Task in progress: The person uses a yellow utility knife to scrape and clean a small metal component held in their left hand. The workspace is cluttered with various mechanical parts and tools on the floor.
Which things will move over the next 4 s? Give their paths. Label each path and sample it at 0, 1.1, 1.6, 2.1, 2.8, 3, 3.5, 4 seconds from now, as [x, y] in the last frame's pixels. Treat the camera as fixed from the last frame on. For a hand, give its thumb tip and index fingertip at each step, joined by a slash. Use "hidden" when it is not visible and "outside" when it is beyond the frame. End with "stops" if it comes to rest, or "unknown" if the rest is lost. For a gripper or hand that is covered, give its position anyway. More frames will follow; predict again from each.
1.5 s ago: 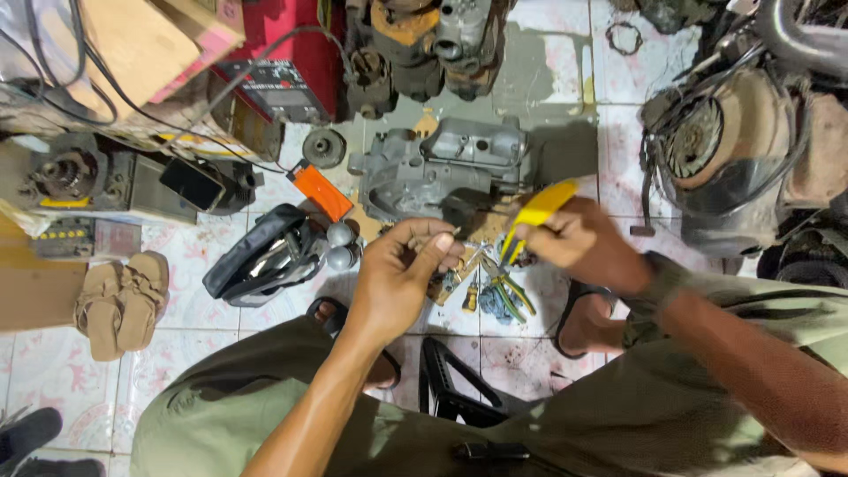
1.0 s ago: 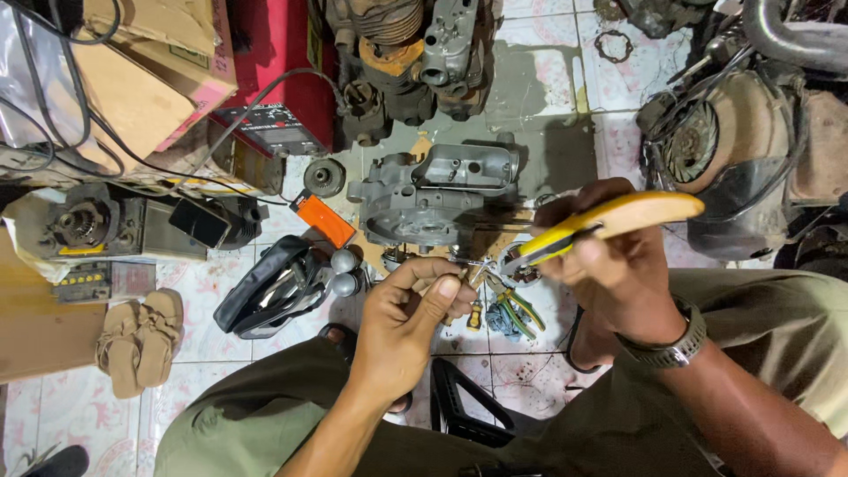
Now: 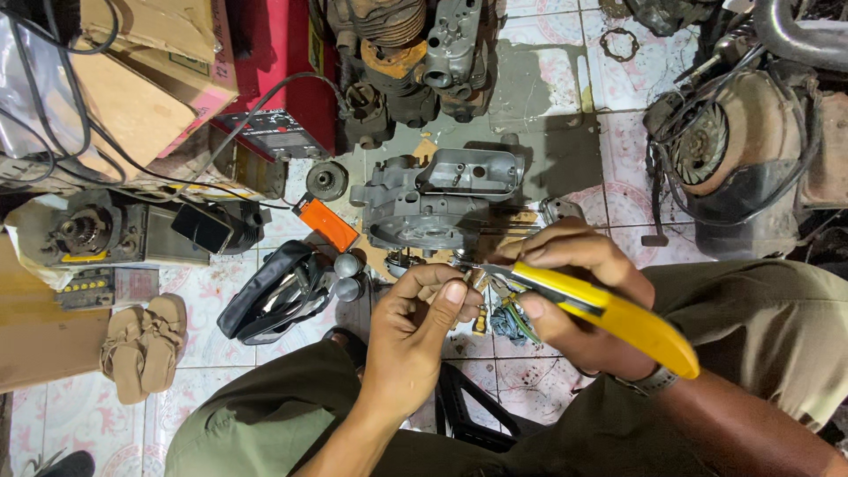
yellow utility knife: [603, 309] [604, 312] [601, 332] [606, 326] [612, 323] [609, 325] [603, 328] [597, 330]
small metal component: [468, 277] [468, 283] [479, 286] [469, 286] [479, 299] stops
left hand: [459, 290]/[463, 280] [469, 300]/[472, 269] [481, 301]/[476, 268] [476, 303]/[471, 269] [481, 316]/[479, 286] stops
right hand: [525, 301]/[537, 260] [522, 307]/[533, 269] [524, 325]/[538, 280] [525, 324]/[534, 284] [527, 317]/[528, 284] [524, 317]/[525, 286] [517, 320]/[526, 291] [510, 326]/[516, 296]

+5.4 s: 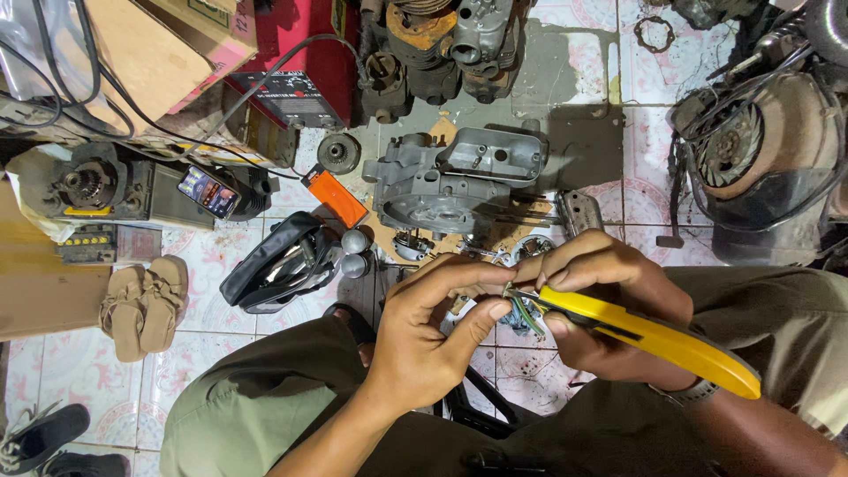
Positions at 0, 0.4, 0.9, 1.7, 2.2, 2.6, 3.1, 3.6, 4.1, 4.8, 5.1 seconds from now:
yellow utility knife: [644, 333] [645, 332] [642, 333] [644, 333] [646, 334] [647, 337] [646, 339] [646, 344] [645, 350] [641, 360] [639, 361]

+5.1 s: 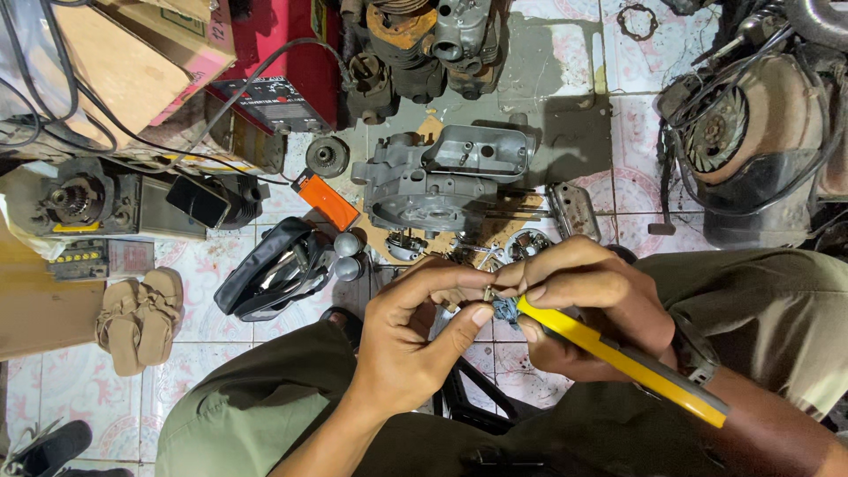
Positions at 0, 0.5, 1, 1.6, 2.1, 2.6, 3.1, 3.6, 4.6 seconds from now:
yellow utility knife: [615, 355] [619, 359] [618, 361] [615, 357] [611, 357] [606, 356] [612, 357] [644, 351] [630, 320]
right hand: [525, 329]/[535, 295] [533, 353]/[534, 300] [530, 354]/[541, 304] [520, 336]/[543, 298] [520, 340]/[535, 299] [516, 346]/[527, 303] [526, 350]/[532, 304] [537, 322]/[570, 296] [532, 318]/[531, 281]

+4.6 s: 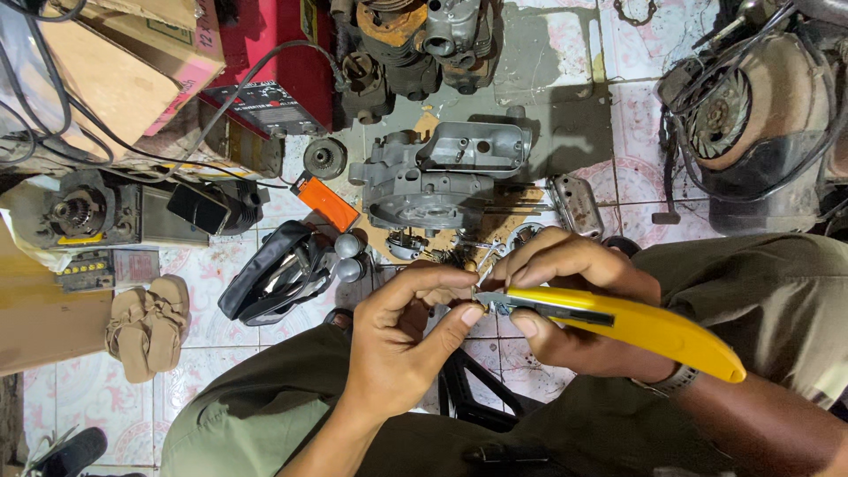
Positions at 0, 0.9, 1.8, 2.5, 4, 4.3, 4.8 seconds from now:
yellow utility knife: [620, 321] [628, 329] [623, 337] [617, 336] [588, 375] [578, 390] [573, 397]
right hand: [520, 321]/[519, 282] [518, 328]/[528, 291] [516, 329]/[527, 290] [517, 328]/[528, 286] [512, 341]/[503, 310] [508, 334]/[494, 298] [504, 341]/[490, 303]

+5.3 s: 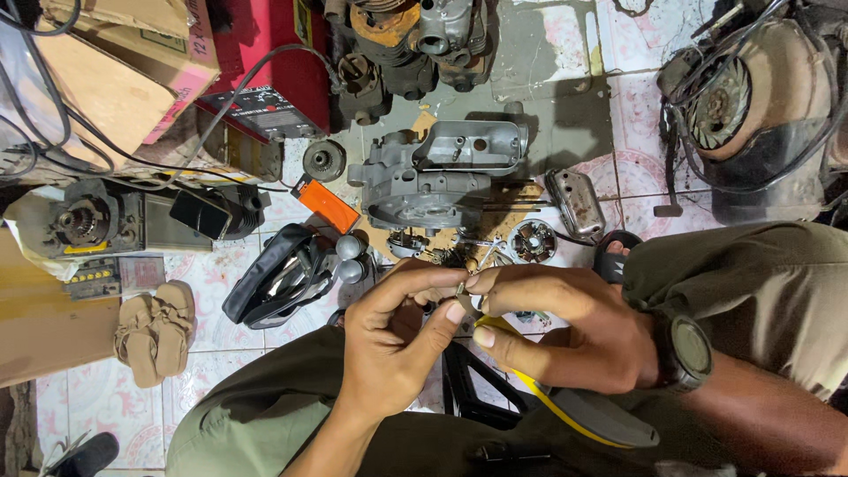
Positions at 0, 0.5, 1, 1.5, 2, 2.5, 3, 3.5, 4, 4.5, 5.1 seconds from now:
yellow utility knife: [556, 395] [563, 389] [561, 390] [563, 386] [562, 390] [562, 386] [596, 338] [589, 344] [583, 357] stops
left hand: [457, 306]/[458, 278] [460, 305]/[461, 277] [457, 306]/[458, 279] [457, 306]/[458, 278] [457, 307]/[458, 279] [457, 307]/[458, 279] [456, 305]/[441, 267] [457, 306]/[429, 269] stops
right hand: [489, 346]/[477, 305] [492, 338]/[480, 298] [494, 343]/[478, 299] [499, 335]/[484, 294] [492, 342]/[480, 298] [496, 335]/[481, 294] [503, 329]/[501, 294] [497, 328]/[496, 294] [494, 338]/[485, 301] stops

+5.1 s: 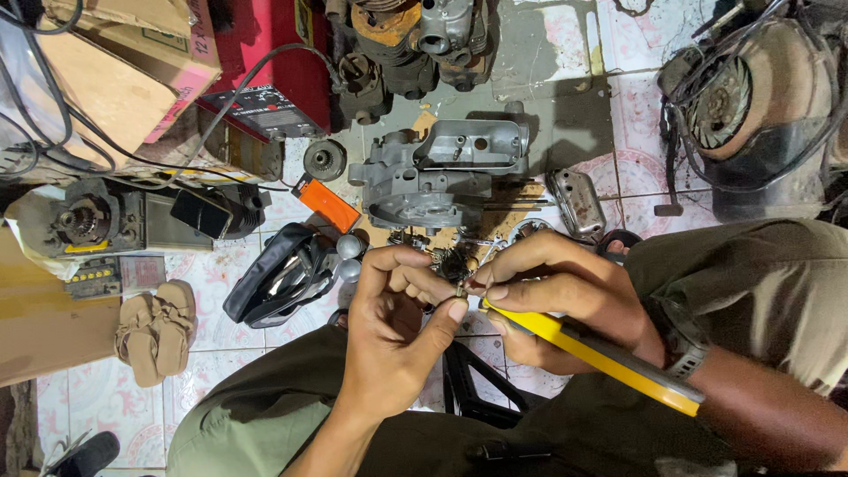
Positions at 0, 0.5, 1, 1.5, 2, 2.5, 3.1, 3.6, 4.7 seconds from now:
yellow utility knife: [587, 351] [588, 354] [588, 352] [545, 352] [608, 307] [594, 312] [594, 327] [594, 333] [596, 335]
left hand: [459, 303]/[427, 264] [460, 303]/[428, 264] [459, 303]/[427, 264] [458, 299]/[424, 263] [455, 302]/[448, 275] [456, 306]/[460, 273] [459, 306]/[463, 277] stops
right hand: [500, 331]/[488, 297] [494, 336]/[493, 291] [492, 329]/[488, 299] [470, 301]/[555, 307] [510, 302]/[519, 268] [499, 310]/[501, 274] [500, 322]/[503, 289] stops

